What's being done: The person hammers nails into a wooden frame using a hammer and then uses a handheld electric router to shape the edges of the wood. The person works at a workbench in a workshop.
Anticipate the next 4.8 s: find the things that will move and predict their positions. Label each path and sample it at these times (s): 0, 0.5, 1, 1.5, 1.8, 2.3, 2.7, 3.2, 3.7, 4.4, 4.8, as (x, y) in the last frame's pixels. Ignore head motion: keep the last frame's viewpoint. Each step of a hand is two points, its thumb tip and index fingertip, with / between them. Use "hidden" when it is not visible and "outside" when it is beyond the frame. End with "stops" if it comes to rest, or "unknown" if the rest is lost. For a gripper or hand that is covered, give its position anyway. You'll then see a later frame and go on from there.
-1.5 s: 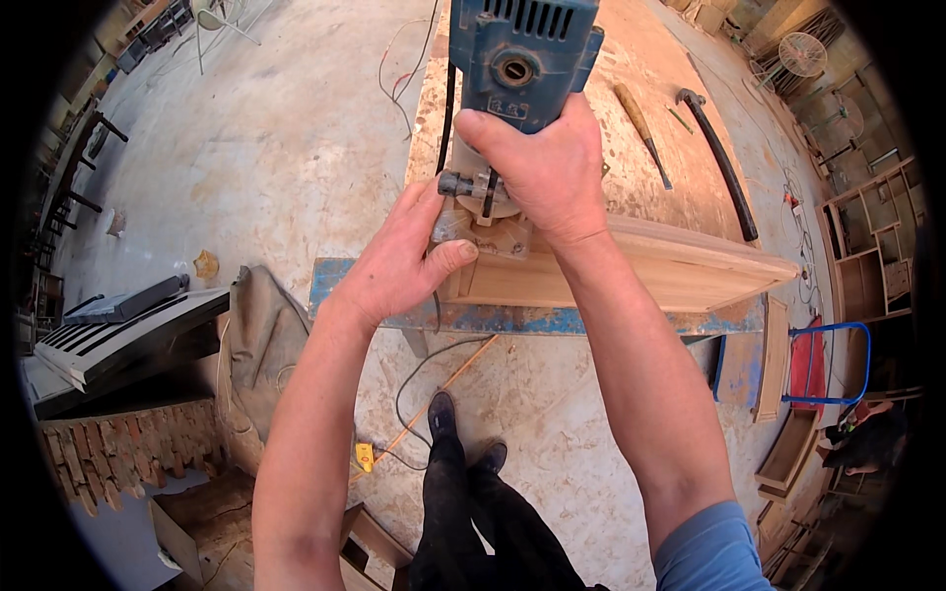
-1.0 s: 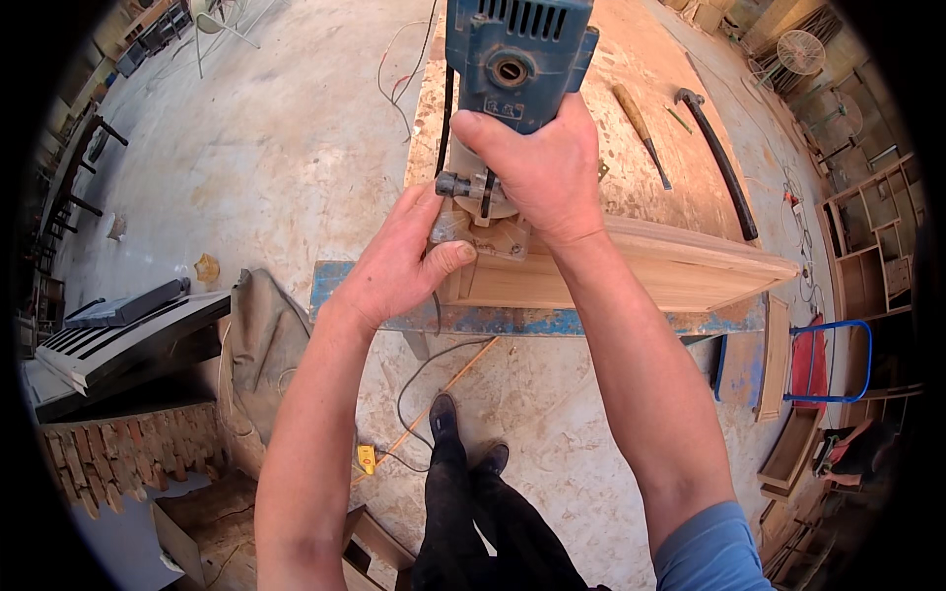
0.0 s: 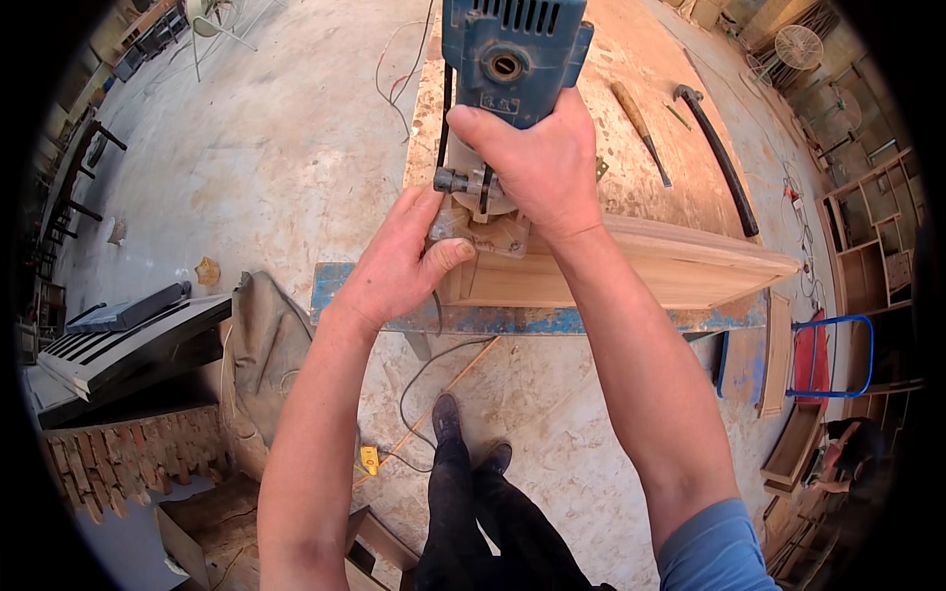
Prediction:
blue handheld electric router: (504, 95) (502, 93) (502, 104) (536, 114) (581, 121) (577, 123) (576, 125) (573, 125) (568, 126) (560, 124) (556, 121)
left hand: (482, 250)/(457, 179) (479, 248)/(455, 183) (456, 264)/(452, 181) (438, 261)/(442, 176) (480, 275)/(446, 175) (504, 273)/(469, 199) (513, 267)/(477, 214) (515, 270)/(486, 216) (508, 272)/(475, 221) (509, 276)/(471, 216) (510, 276)/(465, 200)
right hand: (449, 123)/(502, 85) (447, 119)/(500, 83) (447, 132)/(497, 92) (476, 144)/(520, 100) (521, 143)/(560, 107) (522, 147)/(558, 105) (523, 148)/(562, 102) (527, 147)/(559, 106) (521, 151)/(557, 108) (516, 152)/(565, 100) (514, 151)/(563, 98)

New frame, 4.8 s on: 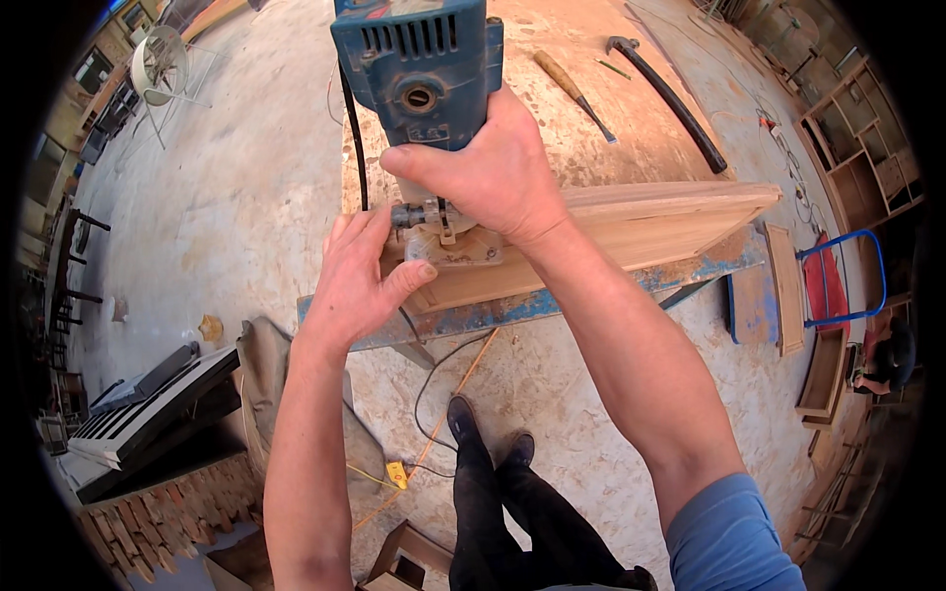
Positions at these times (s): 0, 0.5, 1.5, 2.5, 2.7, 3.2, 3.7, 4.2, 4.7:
left hand: (440, 275)/(391, 212) (440, 269)/(393, 228) (438, 261)/(391, 241) (439, 262)/(396, 226) (440, 270)/(392, 225) (441, 276)/(393, 227) (439, 272)/(395, 226) (439, 282)/(397, 218) (436, 278)/(396, 235)

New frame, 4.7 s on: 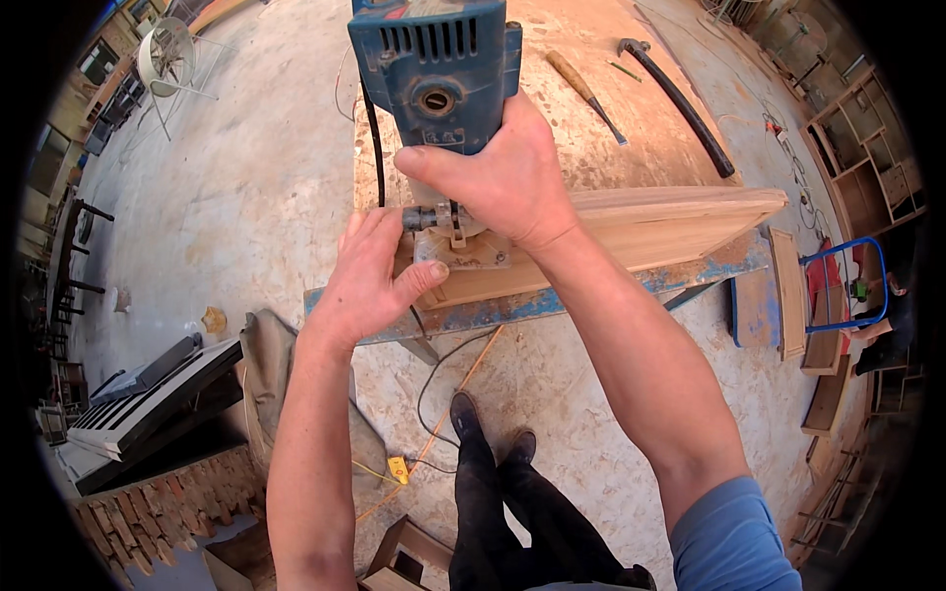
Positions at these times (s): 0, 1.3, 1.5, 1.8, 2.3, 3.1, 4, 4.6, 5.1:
left hand: (449, 275)/(409, 231) (444, 262)/(403, 208) (443, 261)/(403, 209) (443, 260)/(402, 209) (449, 264)/(406, 222) (448, 259)/(406, 234) (447, 278)/(408, 209) (445, 277)/(410, 215) (443, 270)/(401, 241)

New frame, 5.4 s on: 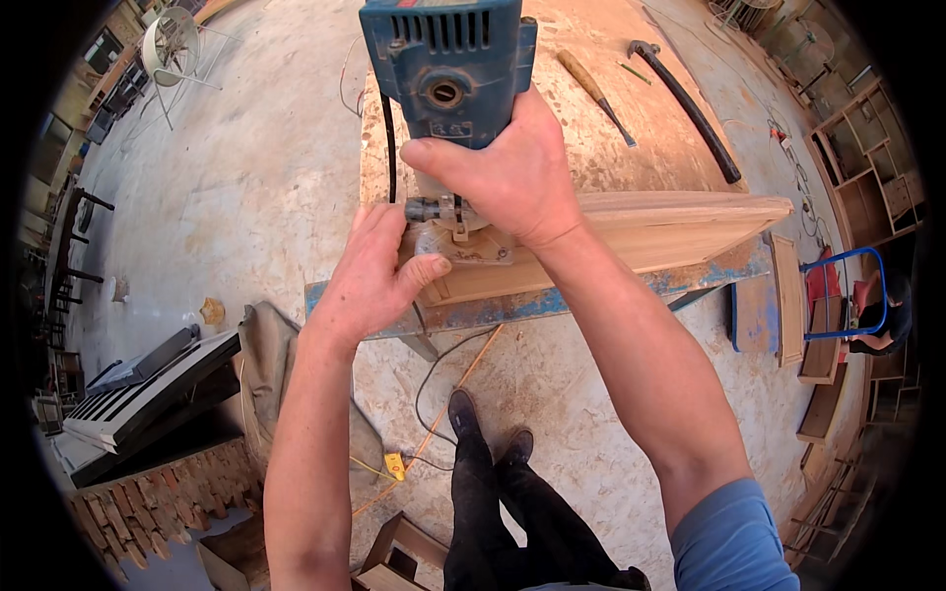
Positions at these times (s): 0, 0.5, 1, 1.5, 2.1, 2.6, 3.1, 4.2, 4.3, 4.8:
blue handheld electric router: (448, 115) (447, 112) (453, 109) (444, 124) (440, 120) (439, 116) (442, 109) (431, 127) (429, 126) (425, 120)
left hand: (456, 267)/(405, 240) (449, 263)/(407, 240) (450, 267)/(408, 219) (453, 276)/(407, 210) (453, 270)/(408, 226) (450, 265)/(408, 228) (446, 261)/(407, 224) (444, 274)/(401, 203) stops
right hand: (400, 154)/(459, 90) (399, 150)/(461, 84) (406, 144)/(460, 82) (395, 164)/(448, 92) (391, 159)/(452, 88) (392, 152)/(450, 86) (394, 146)/(451, 81) (382, 168)/(438, 93) (383, 171)/(438, 94) (379, 160)/(437, 87)

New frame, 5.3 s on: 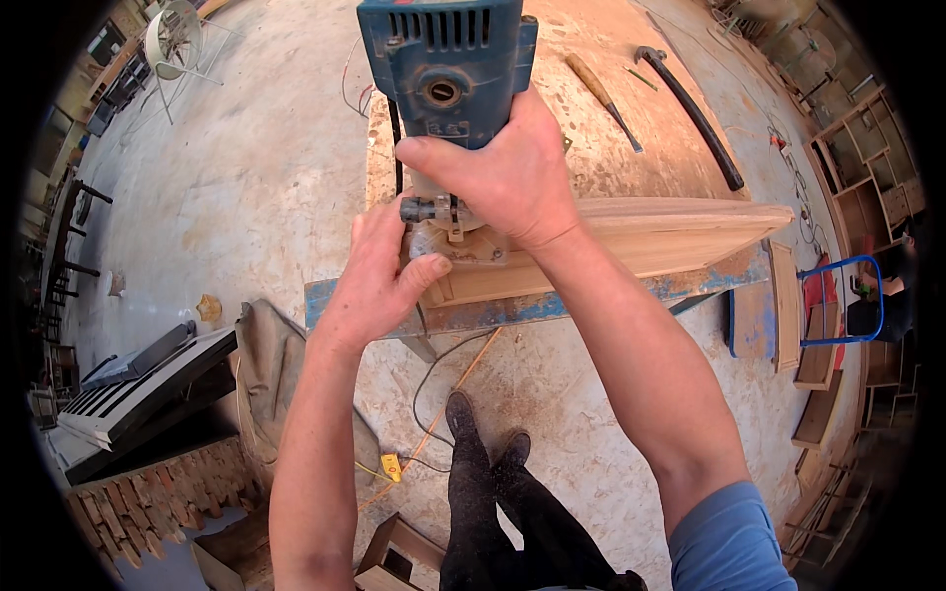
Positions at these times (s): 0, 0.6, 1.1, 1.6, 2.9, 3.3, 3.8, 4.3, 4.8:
blue handheld electric router: (445, 114) (469, 124) (464, 114) (439, 112) (438, 124) (434, 119) (434, 114) (442, 120) (435, 127)
right hand: (394, 152)/(455, 83) (412, 158)/(465, 91) (415, 150)/(467, 87) (400, 148)/(455, 87) (389, 165)/(442, 91) (387, 156)/(447, 85) (387, 154)/(448, 85) (390, 158)/(451, 90) (382, 167)/(442, 95)

